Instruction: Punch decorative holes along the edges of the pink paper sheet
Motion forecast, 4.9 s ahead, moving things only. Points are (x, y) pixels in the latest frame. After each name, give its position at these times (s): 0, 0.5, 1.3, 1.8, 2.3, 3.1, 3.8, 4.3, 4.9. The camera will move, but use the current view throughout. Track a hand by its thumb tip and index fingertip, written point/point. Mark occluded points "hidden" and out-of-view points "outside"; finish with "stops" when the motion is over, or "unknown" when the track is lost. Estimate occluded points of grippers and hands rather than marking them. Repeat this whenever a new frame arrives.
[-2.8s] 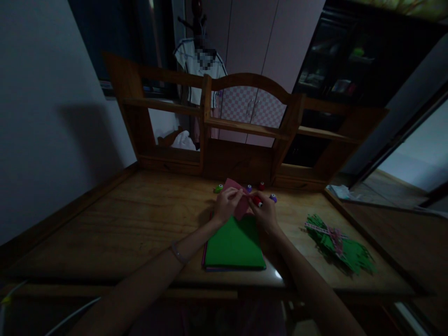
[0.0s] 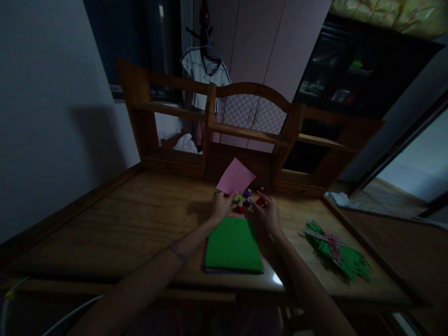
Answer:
pink paper sheet: (236, 177) (235, 177) (236, 177) (237, 178) (229, 180) (237, 180) (240, 183) (242, 184) (246, 189)
purple craft punch: (249, 202) (249, 202) (249, 203) (252, 202) (261, 190) (251, 197) (250, 200) stops
left hand: (237, 193)/(234, 194) (236, 191)/(234, 194) (235, 191)/(234, 195) (235, 191)/(234, 197) (238, 193)/(236, 197) (241, 195)/(237, 195) (243, 198)/(239, 196) (242, 197)/(239, 199) (244, 200)/(242, 201)
right hand: (253, 202)/(257, 194) (255, 204)/(254, 200) (251, 209)/(245, 199) (253, 203)/(250, 198) (264, 193)/(261, 191) (255, 198)/(253, 195) (252, 201)/(250, 198) stops

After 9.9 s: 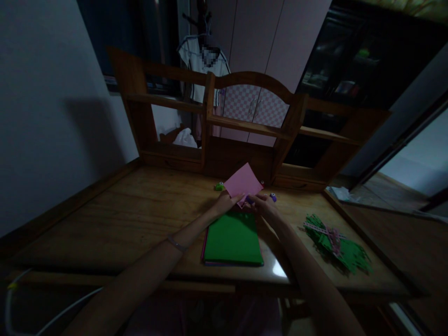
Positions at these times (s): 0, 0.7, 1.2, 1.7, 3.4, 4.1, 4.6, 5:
purple craft punch: (249, 199) (250, 199) (249, 198) (257, 193) (254, 194) (267, 203) stops
purple craft punch: (273, 197) (273, 197) (273, 197) (273, 197) (273, 197) (270, 188) (270, 191) (273, 194)
right hand: (250, 196)/(250, 201) (249, 196)/(250, 200) (249, 194)/(248, 198) (261, 186)/(255, 192) (251, 194)/(251, 191) (267, 189)/(269, 185) (268, 191)/(269, 189) (270, 192)/(270, 192)

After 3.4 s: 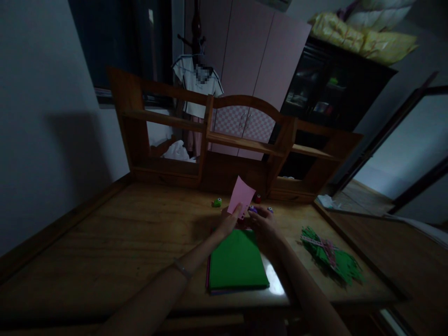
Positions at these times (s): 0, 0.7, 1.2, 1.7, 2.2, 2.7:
pink paper sheet: (241, 197) (240, 196) (240, 196) (244, 199) (220, 189) (242, 198)
purple craft punch: (254, 211) (267, 219) stops
red craft punch: hidden (240, 219) (240, 219) (240, 219) (233, 206) hidden
right hand: (252, 211)/(250, 208) (266, 205)/(267, 201) (267, 207)/(266, 204) (268, 207)/(268, 206) (269, 206)/(268, 205) (274, 204)/(273, 202)

